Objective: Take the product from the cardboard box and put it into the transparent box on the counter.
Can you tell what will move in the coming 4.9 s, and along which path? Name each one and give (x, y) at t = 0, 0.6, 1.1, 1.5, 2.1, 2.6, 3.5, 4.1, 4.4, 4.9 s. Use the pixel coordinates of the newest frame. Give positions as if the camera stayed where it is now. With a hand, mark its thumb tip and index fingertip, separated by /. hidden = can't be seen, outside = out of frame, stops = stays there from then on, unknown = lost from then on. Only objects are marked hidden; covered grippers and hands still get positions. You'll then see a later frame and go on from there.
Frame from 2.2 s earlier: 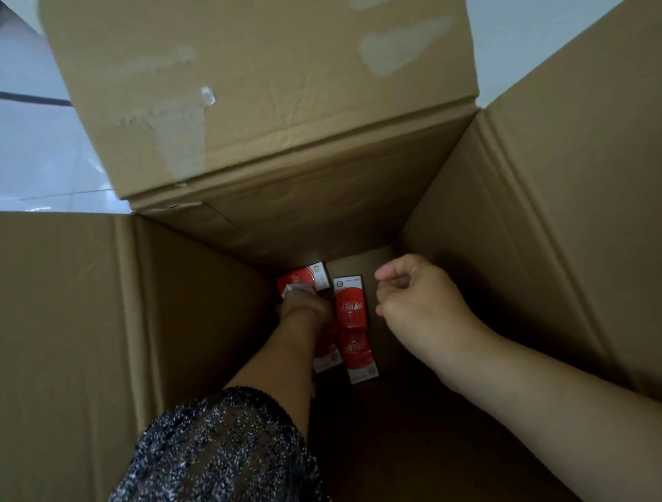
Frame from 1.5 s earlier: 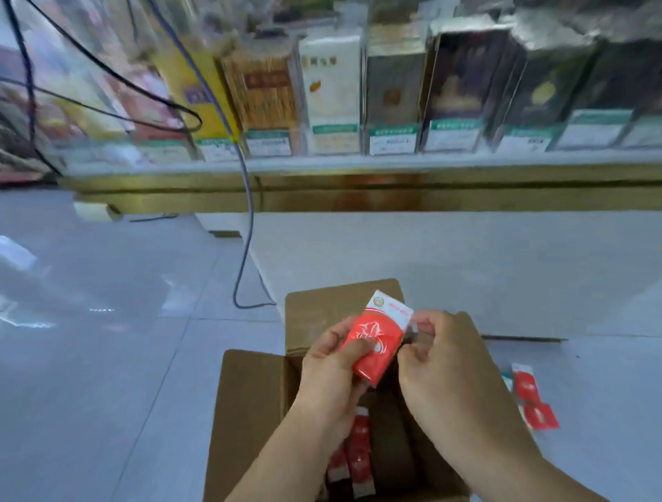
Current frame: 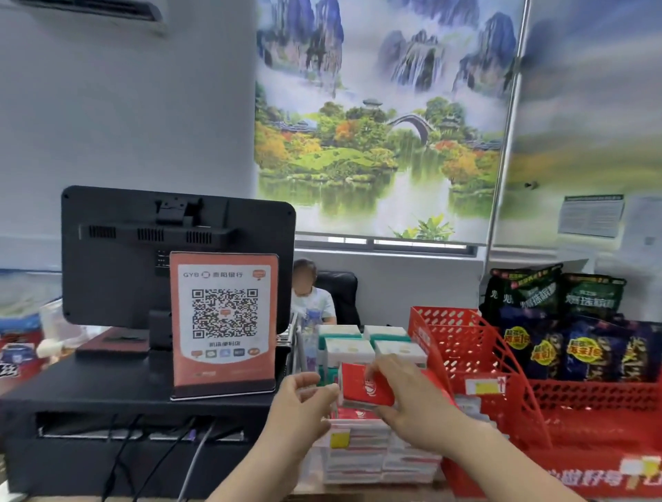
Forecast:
red and white tissue pack: (366, 386) (353, 372) (351, 374) (357, 375) stops
left hand: (336, 387)/(324, 379) (285, 464)/(283, 458) (299, 407)/(306, 404) (311, 377)/(317, 375) (293, 443)/(299, 440) outside outside outside outside outside
right hand: (370, 405)/(364, 378) (356, 377)/(349, 355) (357, 384)/(346, 360) (351, 341)/(345, 327) (317, 414)/(311, 405) outside outside outside outside outside

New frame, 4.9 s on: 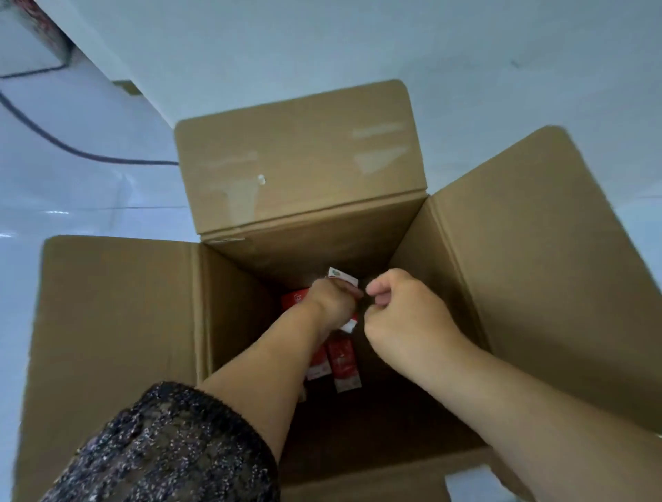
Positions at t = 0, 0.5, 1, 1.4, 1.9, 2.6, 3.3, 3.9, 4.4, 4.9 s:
red and white tissue pack: (295, 300) (295, 300) (295, 300) (295, 300) (295, 300) (295, 300) (295, 300) (295, 300) (295, 300) (311, 295)

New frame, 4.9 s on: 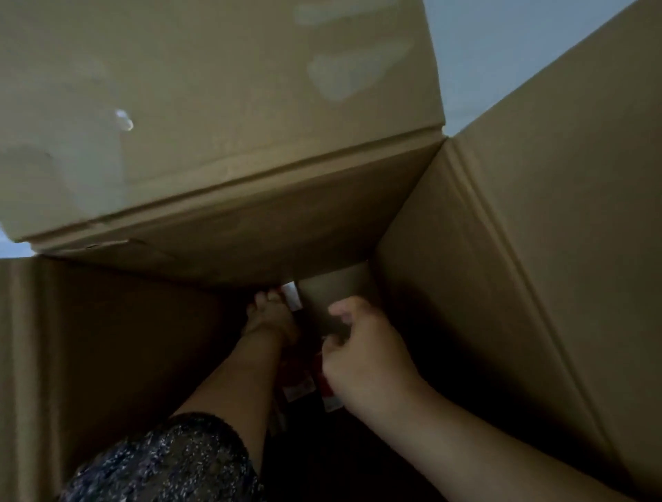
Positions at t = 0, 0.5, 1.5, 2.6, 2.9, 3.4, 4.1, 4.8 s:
red and white tissue pack: (283, 297) (298, 320) hidden hidden hidden hidden hidden hidden
left hand: (306, 319)/(269, 283) (297, 330)/(279, 305) unknown

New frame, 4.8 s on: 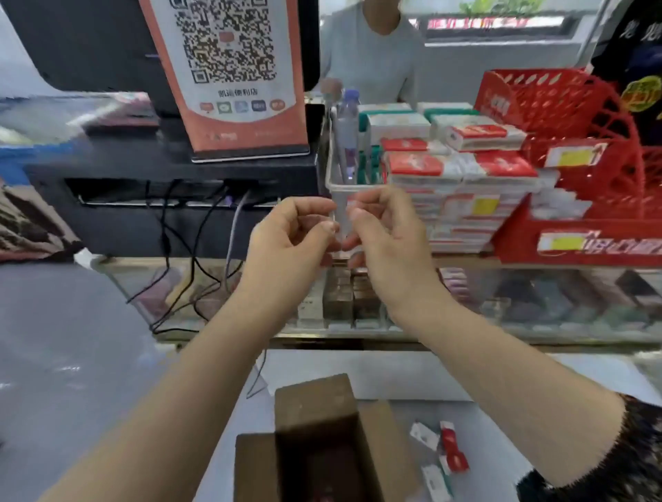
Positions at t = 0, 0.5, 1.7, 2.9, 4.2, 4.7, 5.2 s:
red and white tissue pack: outside outside outside hidden (333, 283) (457, 80) (402, 116)
left hand: (328, 222)/(335, 208) (315, 424)/(324, 419) outside (325, 484)/(319, 470) (312, 256)/(327, 237) (412, 120)/(366, 85) (309, 171)/(318, 144)
right hand: (352, 205)/(354, 193) (342, 405)/(338, 402) (337, 471)/(336, 465) (335, 471)/(336, 459) (327, 309)/(312, 232) (436, 150)/(436, 112) (410, 145)/(403, 117)

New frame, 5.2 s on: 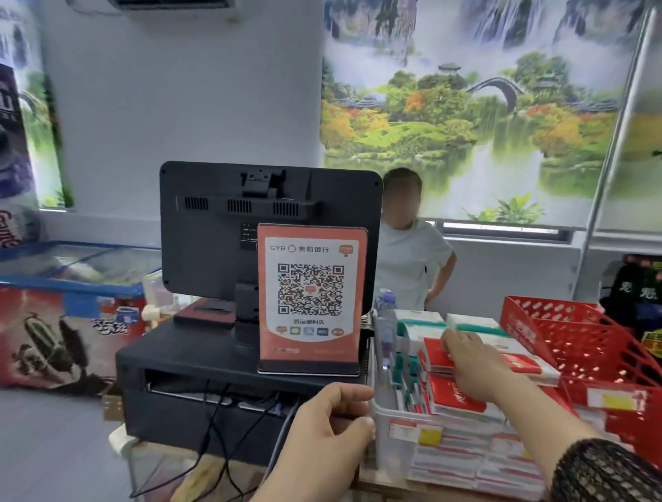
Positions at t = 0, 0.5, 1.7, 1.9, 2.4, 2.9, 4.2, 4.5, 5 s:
left hand: (366, 417)/(377, 395) (376, 415)/(390, 400) outside outside outside outside outside outside outside
right hand: (448, 366)/(438, 338) (449, 355)/(430, 327) outside outside outside outside outside outside outside/(363, 479)

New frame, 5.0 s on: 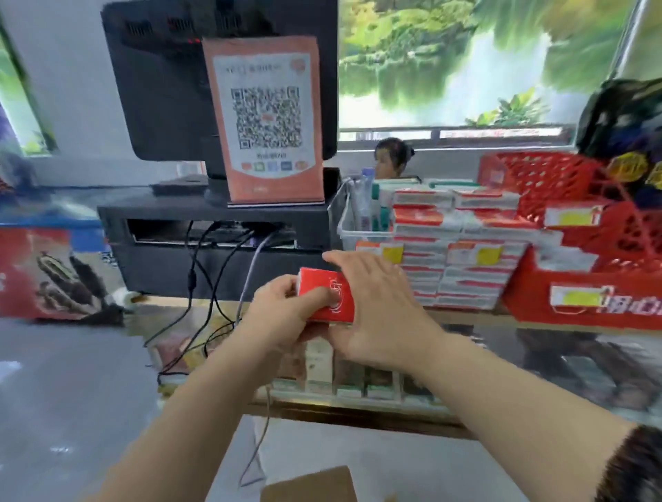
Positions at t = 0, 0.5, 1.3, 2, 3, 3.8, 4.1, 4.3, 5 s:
red and white tissue pack: (326, 295) (439, 159) (418, 199) (429, 182) hidden hidden hidden hidden hidden
red and white tissue pack: outside outside outside outside outside outside outside outside (323, 500)
left hand: (335, 294)/(327, 287) (327, 160)/(323, 173) (320, 195)/(326, 191) (317, 309)/(326, 299) outside unknown
right hand: (322, 326)/(322, 252) (427, 192)/(424, 138) (423, 211)/(409, 185) (368, 330)/(350, 330) outside outside outside outside outside/(312, 472)

